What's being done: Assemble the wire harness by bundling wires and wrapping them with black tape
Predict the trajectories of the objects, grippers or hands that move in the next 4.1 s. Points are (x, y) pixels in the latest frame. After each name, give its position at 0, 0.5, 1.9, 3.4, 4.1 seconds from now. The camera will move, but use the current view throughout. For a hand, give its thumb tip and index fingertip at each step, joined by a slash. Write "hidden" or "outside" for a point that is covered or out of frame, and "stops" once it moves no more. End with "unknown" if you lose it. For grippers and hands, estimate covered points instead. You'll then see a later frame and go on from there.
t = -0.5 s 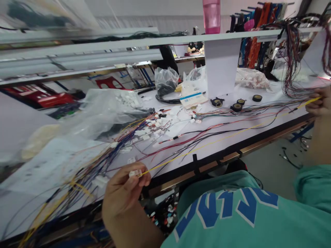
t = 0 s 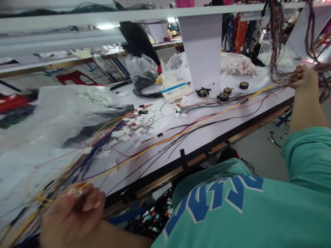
yellow wire with white connector: (194, 129) (217, 138) (211, 147) (222, 144) (220, 140)
right hand: (306, 67)/(302, 72) (269, 86)/(271, 90) (222, 116)/(221, 116) (224, 119)/(224, 118) (224, 116)/(225, 116)

